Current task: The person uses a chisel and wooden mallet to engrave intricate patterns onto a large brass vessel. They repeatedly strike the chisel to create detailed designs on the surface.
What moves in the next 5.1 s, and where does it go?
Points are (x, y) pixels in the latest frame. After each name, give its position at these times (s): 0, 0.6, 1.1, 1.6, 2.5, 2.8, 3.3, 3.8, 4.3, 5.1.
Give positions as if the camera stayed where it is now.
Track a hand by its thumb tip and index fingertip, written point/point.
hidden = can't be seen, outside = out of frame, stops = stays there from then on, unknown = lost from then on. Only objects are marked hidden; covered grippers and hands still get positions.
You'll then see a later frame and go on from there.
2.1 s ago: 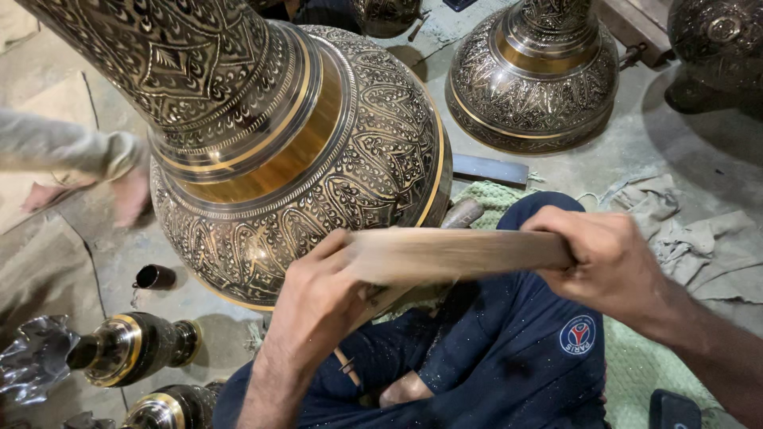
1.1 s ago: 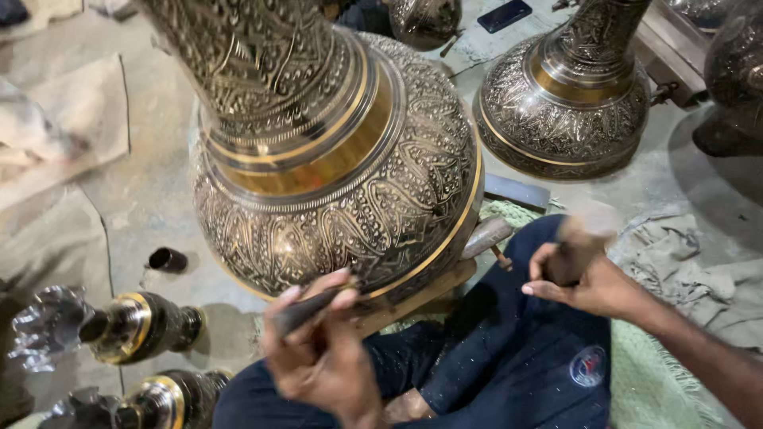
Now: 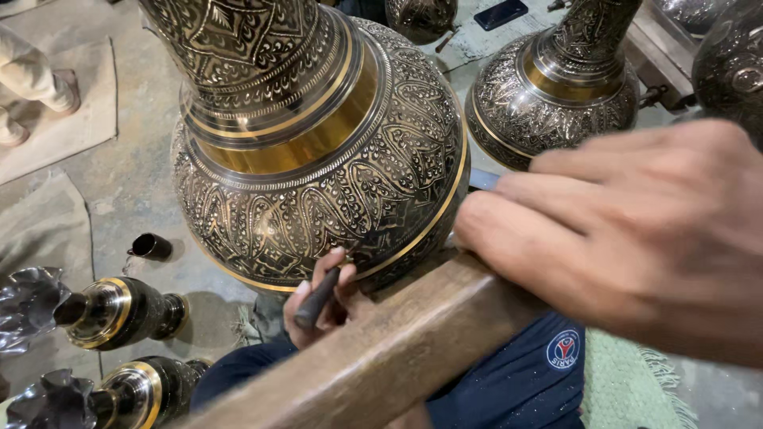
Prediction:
wooden mallet stick: (376, 352) (362, 359) (366, 302) (368, 348) (401, 342) (396, 299) (374, 318) (402, 299) (449, 341) (550, 168)
dark metal chisel: (320, 294) (324, 288) (329, 274) (324, 286) (338, 285) (356, 267) (344, 280) (346, 274) (343, 289) (244, 212)
left hand: (307, 274)/(349, 237) (348, 275)/(314, 283) (332, 285)/(296, 293) (335, 278)/(300, 286) (339, 279)/(306, 287) (345, 277)/(312, 282) (344, 278)/(312, 284) (348, 279)/(316, 285) (356, 278)/(328, 282) (283, 219)/(248, 192)
right hand: (528, 295)/(479, 229) (507, 310)/(458, 248) (495, 274)/(494, 245) (474, 257)/(488, 233) (529, 267)/(526, 237) (507, 242)/(509, 214) (548, 291)/(518, 239) (502, 256)/(511, 231) (502, 257)/(507, 231) (531, 241)/(547, 231)

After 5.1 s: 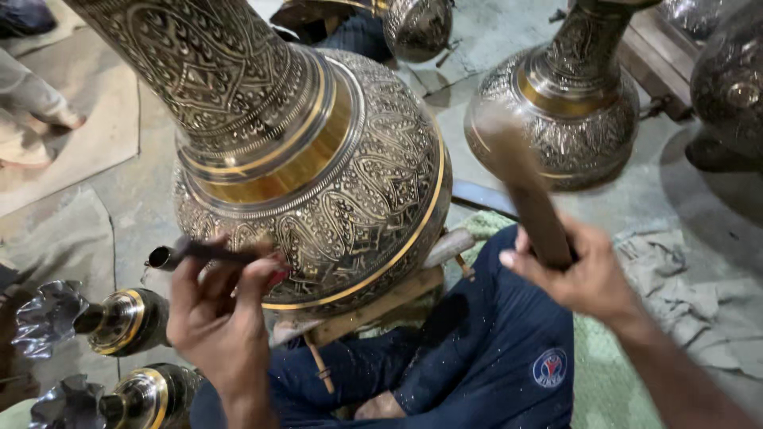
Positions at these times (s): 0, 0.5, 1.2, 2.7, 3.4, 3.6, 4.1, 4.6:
wooden mallet stick: (528, 191) (536, 208) (529, 157) (476, 203) (492, 179) (546, 179) (477, 199) (449, 206)
dark metal chisel: (217, 253) (409, 172) (418, 183) (433, 209) (418, 207) (415, 207) (407, 217) (407, 226)
left hand: (255, 257)/(221, 234) (410, 205)/(406, 147) (399, 208)/(408, 163) (411, 227)/(430, 194) (391, 229)/(407, 188) (386, 231)/(404, 189) (381, 234)/(397, 197) (375, 246)/(393, 214)
right hand: (512, 264)/(529, 254) (529, 289)/(533, 272) (536, 236)/(530, 208) (507, 254)/(517, 242) (514, 234)/(516, 217) (521, 244)/(529, 224) (522, 249)/(519, 212) (518, 244)/(518, 218)

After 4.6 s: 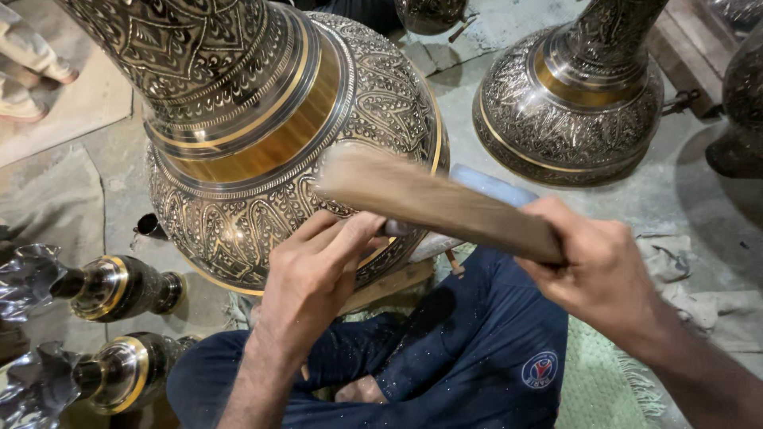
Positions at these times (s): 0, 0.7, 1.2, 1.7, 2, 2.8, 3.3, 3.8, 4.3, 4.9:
wooden mallet stick: (441, 206) (435, 228) (517, 140) (506, 156) (479, 159) (558, 164) (550, 172) (463, 175) (530, 149) (433, 136)
dark metal chisel: (391, 228) (400, 190) (407, 162) (414, 171) (418, 173) (417, 185) (413, 192) (414, 200) (379, 182) (379, 196)
left hand: (355, 246)/(376, 215) (349, 264)/(376, 234) (396, 194)/(399, 146) (386, 195)/(411, 145) (378, 200)/(407, 150) (383, 211)/(406, 159) (377, 223)/(399, 171) (386, 217)/(405, 186) (372, 212)/(370, 160) (348, 224)/(363, 175)
right hand: (512, 254)/(515, 226) (511, 261)/(513, 232) (506, 232)/(512, 214) (529, 233)/(529, 214) (528, 223)/(527, 203) (533, 220)/(537, 189) (517, 218)/(521, 204) (524, 223)/(526, 208) (504, 235)/(515, 197) (501, 227)/(487, 160)

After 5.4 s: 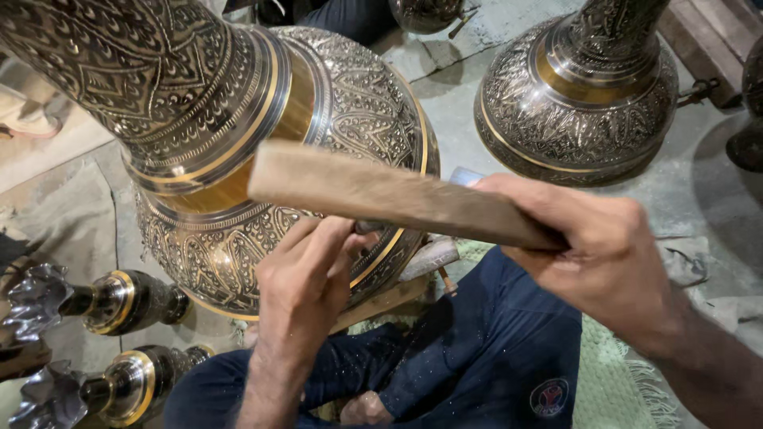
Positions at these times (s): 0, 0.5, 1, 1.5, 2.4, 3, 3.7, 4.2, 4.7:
wooden mallet stick: (405, 198) (397, 191) (366, 229) (402, 173) (554, 196) (524, 230) (527, 264) (593, 270) (551, 278)
dark metal chisel: (367, 226) (348, 229) (328, 231) (307, 233) (264, 226) (328, 270) (349, 295) (344, 294) (369, 293)
left hand: (354, 237)/(355, 218) (339, 248)/(355, 222) (342, 256)/(345, 236) (320, 234)/(309, 226) (290, 255)/(250, 203) (302, 277)/(307, 246) (340, 323)/(329, 267) (337, 329)/(334, 270) (319, 298)/(358, 270)
right hand: (494, 247)/(487, 193) (487, 252)/(470, 197) (469, 245)/(449, 193) (493, 220)/(480, 165) (533, 281)/(535, 262) (556, 307)/(559, 272) (542, 320)/(556, 294) (519, 327)/(533, 299) (493, 328)/(506, 319)

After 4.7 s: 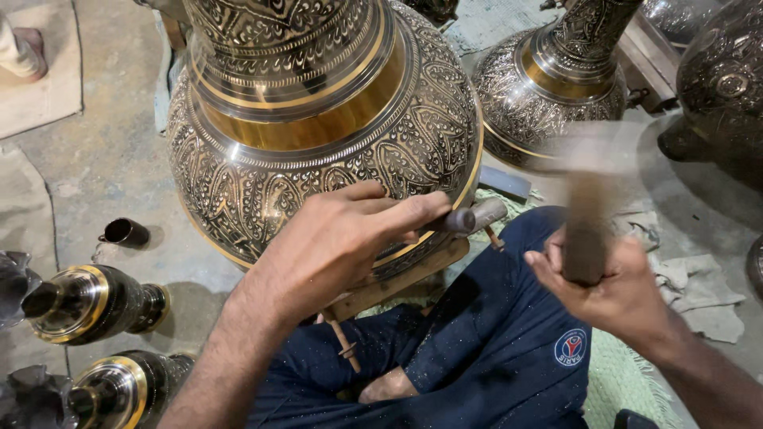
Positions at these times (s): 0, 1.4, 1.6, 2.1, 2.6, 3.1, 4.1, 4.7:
wooden mallet stick: (587, 214) (501, 258) (619, 234) (628, 235) (530, 240) (504, 237) (573, 295) (555, 233)
dark metal chisel: (448, 222) (447, 232) (448, 235) (424, 227) (429, 239) (408, 241) (416, 257) (178, 234)
left hand: (384, 238)/(445, 196) (420, 264)/(454, 231) (406, 251)/(443, 212) (404, 272)/(410, 207) (385, 274)/(415, 216) (393, 282)/(407, 235) (398, 285)/(413, 237) (216, 247)/(176, 221)
right hand: (533, 267)/(545, 257) (506, 269)/(514, 270) (532, 280)/(550, 267) (559, 277)/(559, 231) (543, 267)/(553, 238) (546, 260)/(552, 237) (544, 261)/(549, 238) (532, 274)/(544, 260)

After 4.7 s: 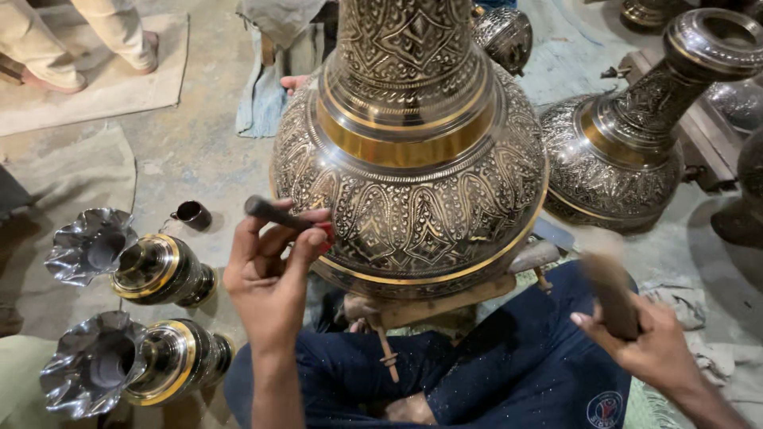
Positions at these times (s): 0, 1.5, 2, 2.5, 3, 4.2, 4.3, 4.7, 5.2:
wooden mallet stick: (608, 288) (443, 229) (394, 268) (369, 311) (374, 308) (410, 342) (413, 271) (502, 245) (418, 258)
dark metal chisel: (284, 218) (363, 267) (367, 266) (370, 265) (366, 263) (381, 282) (385, 278) (400, 261) hidden
left hand: (311, 236)/(284, 207) (385, 257)/(367, 242) (382, 271)/(365, 251) (404, 285)/(378, 254) (404, 285)/(375, 249) (410, 285)/(387, 263) (392, 268)/(367, 249) (408, 263)/(409, 248) (374, 269)/(372, 250)
right hand: (578, 324)/(593, 313) (578, 243)/(529, 183) (530, 236)/(497, 207) (513, 243)/(511, 222) (518, 238)/(510, 219) (557, 246)/(565, 237) (570, 243)/(579, 229) (611, 327)/(608, 271) (583, 313)/(585, 268)

